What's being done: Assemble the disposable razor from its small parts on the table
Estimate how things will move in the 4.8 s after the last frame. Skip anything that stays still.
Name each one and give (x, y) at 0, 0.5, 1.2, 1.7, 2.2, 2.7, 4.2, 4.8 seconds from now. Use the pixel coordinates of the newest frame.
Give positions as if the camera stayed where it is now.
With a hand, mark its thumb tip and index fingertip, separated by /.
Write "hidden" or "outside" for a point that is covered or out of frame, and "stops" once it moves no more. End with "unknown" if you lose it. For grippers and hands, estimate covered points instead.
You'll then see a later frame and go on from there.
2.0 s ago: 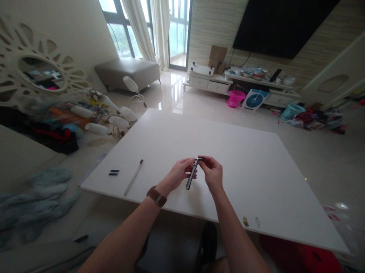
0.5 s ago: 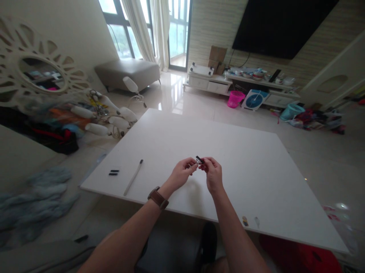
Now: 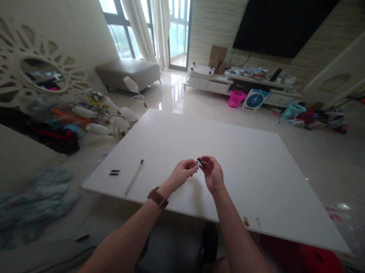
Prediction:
green and black razor cartridge: (200, 162) (207, 167) (203, 167) (196, 159) (202, 159) (200, 160) stops
left hand: (200, 167)/(198, 170) (197, 162)/(195, 168) (204, 170)/(200, 172) (196, 161)/(194, 163) (192, 158)/(196, 163) (199, 164)/(198, 170) stops
right hand: (209, 157)/(205, 158) (212, 157)/(206, 157) (207, 159)/(203, 158) (195, 160)/(197, 159) (201, 161)/(204, 159) stops

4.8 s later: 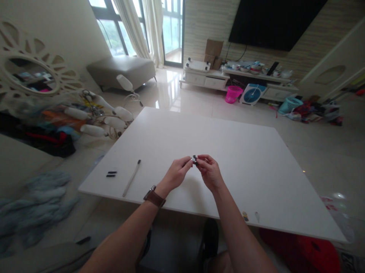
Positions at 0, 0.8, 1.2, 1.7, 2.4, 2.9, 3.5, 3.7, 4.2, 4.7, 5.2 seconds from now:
grey and black razor handle: (188, 162) (191, 162) (191, 162) (189, 163) (189, 176) (188, 179) (189, 181) (192, 167) (188, 165) (211, 185) (196, 171)
green and black razor cartridge: (195, 159) (195, 160) (194, 161) (194, 160) (194, 158) (192, 161) (193, 165) (189, 149) (187, 152) (233, 172) (200, 154)
left hand: (193, 160)/(193, 168) (193, 163)/(192, 168) (193, 165)/(190, 168) (191, 165)/(190, 167) (193, 158)/(186, 170) (193, 161)/(186, 173) (193, 160)/(187, 175) (185, 152)/(185, 163) (195, 159)/(195, 157) (195, 172)/(214, 176) (201, 177)/(212, 176)
right hand: (197, 159)/(200, 157) (197, 159)/(199, 158) (196, 161)/(197, 158) (194, 163)/(195, 160) (200, 156)/(199, 153) (193, 158)/(193, 160) (188, 174)/(180, 162) (189, 164)/(192, 150) (187, 165)/(186, 162) (224, 171)/(216, 189) (207, 157)/(196, 174)

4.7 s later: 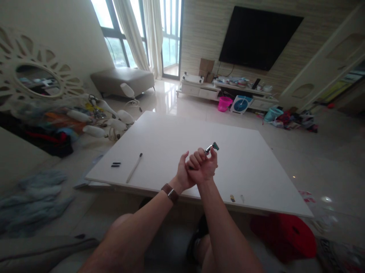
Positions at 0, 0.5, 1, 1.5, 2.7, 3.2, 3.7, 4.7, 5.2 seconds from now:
grey and black razor handle: (201, 157) (190, 151) (190, 151) (189, 154) stops
green and black razor cartridge: (216, 146) (193, 139) (193, 138) (191, 139) stops
left hand: (190, 152)/(204, 155) (194, 160)/(203, 159) (196, 157)/(203, 157) (197, 159)/(201, 161) (200, 160)/(202, 161) (199, 160)/(202, 162) stops
right hand: (210, 145)/(204, 160) (199, 141)/(190, 153) (198, 141)/(185, 144) (196, 143)/(183, 144) stops

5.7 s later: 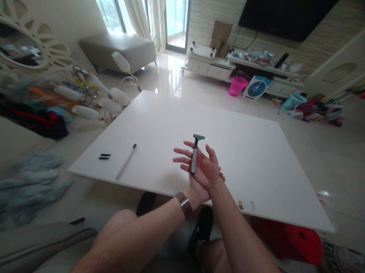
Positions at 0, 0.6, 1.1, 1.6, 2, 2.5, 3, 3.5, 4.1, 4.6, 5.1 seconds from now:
grey and black razor handle: (194, 158) (194, 158) (194, 159) (194, 159) (194, 159) (194, 159) (189, 160) (186, 165) (186, 165) (186, 162) (183, 157)
green and black razor cartridge: (199, 136) (198, 137) (199, 137) (199, 138) (199, 138) (199, 138) (194, 137) (192, 140) (195, 138) (192, 138) (187, 134)
left hand: (205, 162)/(210, 165) (205, 163)/(209, 166) (206, 163)/(210, 165) (205, 162)/(211, 166) (207, 163)/(211, 166) (206, 163)/(210, 166) (200, 162)/(208, 167) (198, 167)/(206, 171) (195, 164)/(205, 169) (193, 163)/(201, 168) (193, 158)/(201, 163)
right hand: (204, 144)/(186, 144) (204, 144)/(185, 144) (204, 143)/(185, 144) (204, 144)/(185, 144) (204, 144)/(185, 144) (204, 144)/(185, 144) (199, 145)/(179, 145) (198, 147)/(175, 147) (199, 146)/(174, 146) (187, 149)/(174, 146) (186, 147)/(180, 146)

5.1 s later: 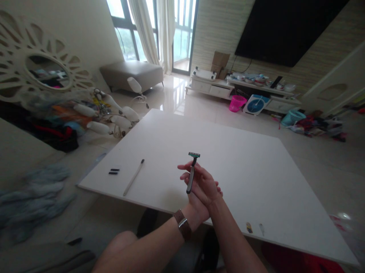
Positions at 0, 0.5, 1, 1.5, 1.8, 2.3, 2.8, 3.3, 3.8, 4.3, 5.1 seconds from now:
grey and black razor handle: (191, 176) (217, 186) (209, 173) (204, 175) (204, 172) (205, 183) hidden hidden hidden (175, 185) (175, 185)
green and black razor cartridge: (194, 155) (218, 162) (203, 159) (200, 163) (196, 157) (196, 155) (203, 161) (190, 155) (183, 154) (164, 145) (193, 153)
pale toothbrush with dark bristles: (134, 177) (134, 177) (134, 177) (134, 177) (134, 177) (134, 177) (134, 177) (134, 177) (134, 179) (164, 173) (213, 163)
left hand: (200, 176)/(208, 181) (206, 176)/(208, 179) (199, 159)/(201, 160) (200, 163)/(199, 162) (197, 157)/(195, 157) (196, 156)/(193, 156) (200, 164)/(198, 163) (192, 158)/(186, 156) (183, 156)/(177, 156) (167, 147)/(164, 143) (197, 157)/(194, 153)
right hand: (194, 167)/(188, 166) (213, 169)/(211, 172) (207, 162)/(201, 169) (201, 166)/(199, 175) (204, 164)/(199, 171) (202, 173)/(200, 174) (182, 178)/(183, 176) (180, 176)/(180, 176) (127, 192)/(130, 184) unknown

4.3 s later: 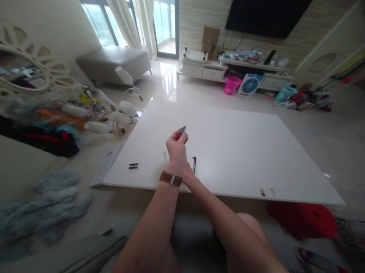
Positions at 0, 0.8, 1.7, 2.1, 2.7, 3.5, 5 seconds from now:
green and black razor cartridge: (184, 130) (210, 136) (221, 148) stops
pale toothbrush with dark bristles: (182, 159) (227, 143) (235, 148) (230, 152) stops
left hand: (188, 132)/(183, 129) (215, 139)/(209, 136) (222, 148)/(221, 147) stops

